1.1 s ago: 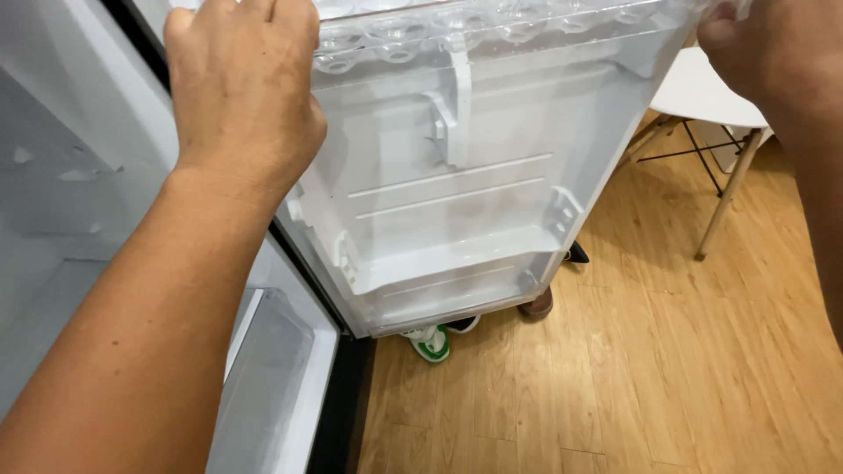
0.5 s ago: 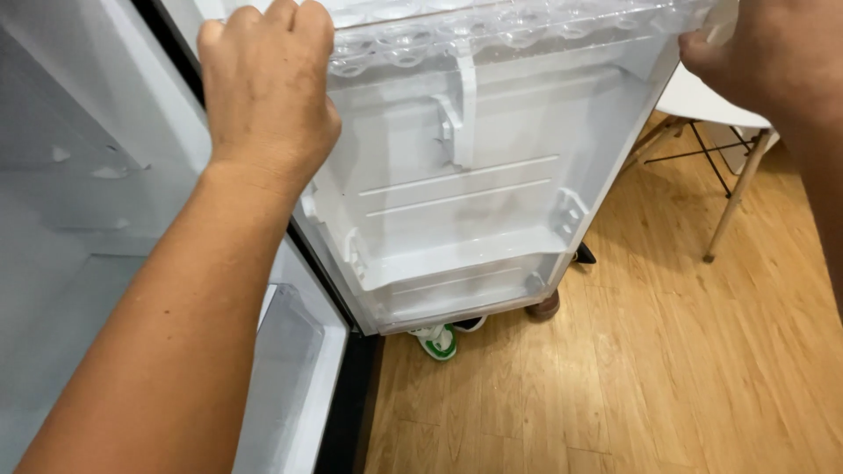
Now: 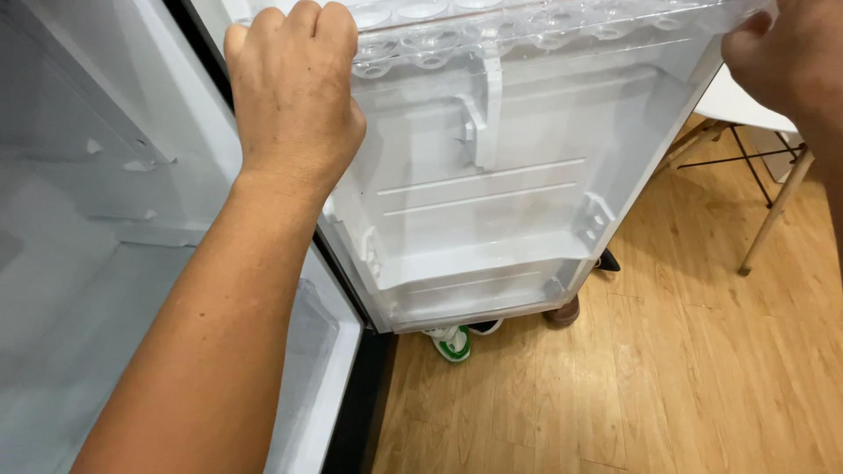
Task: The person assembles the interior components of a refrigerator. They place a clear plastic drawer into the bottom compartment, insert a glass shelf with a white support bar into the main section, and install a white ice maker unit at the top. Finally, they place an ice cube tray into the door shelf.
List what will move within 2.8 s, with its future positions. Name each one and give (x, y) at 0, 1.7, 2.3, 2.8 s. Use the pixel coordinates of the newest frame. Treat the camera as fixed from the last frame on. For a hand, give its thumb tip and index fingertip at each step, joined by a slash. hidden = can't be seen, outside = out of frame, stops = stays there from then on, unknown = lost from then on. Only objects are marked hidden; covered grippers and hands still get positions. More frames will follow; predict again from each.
clear plastic door shelf with egg tray: (520, 29) (451, 79) (480, 123) (480, 123)
left hand: (305, 84)/(332, 78) (397, 134)/(422, 31) (391, 162)/(383, 86) outside
right hand: (747, 29)/(759, 28) (498, 81)/(518, 62) (421, 124)/(403, 105) (66, 383)/outside

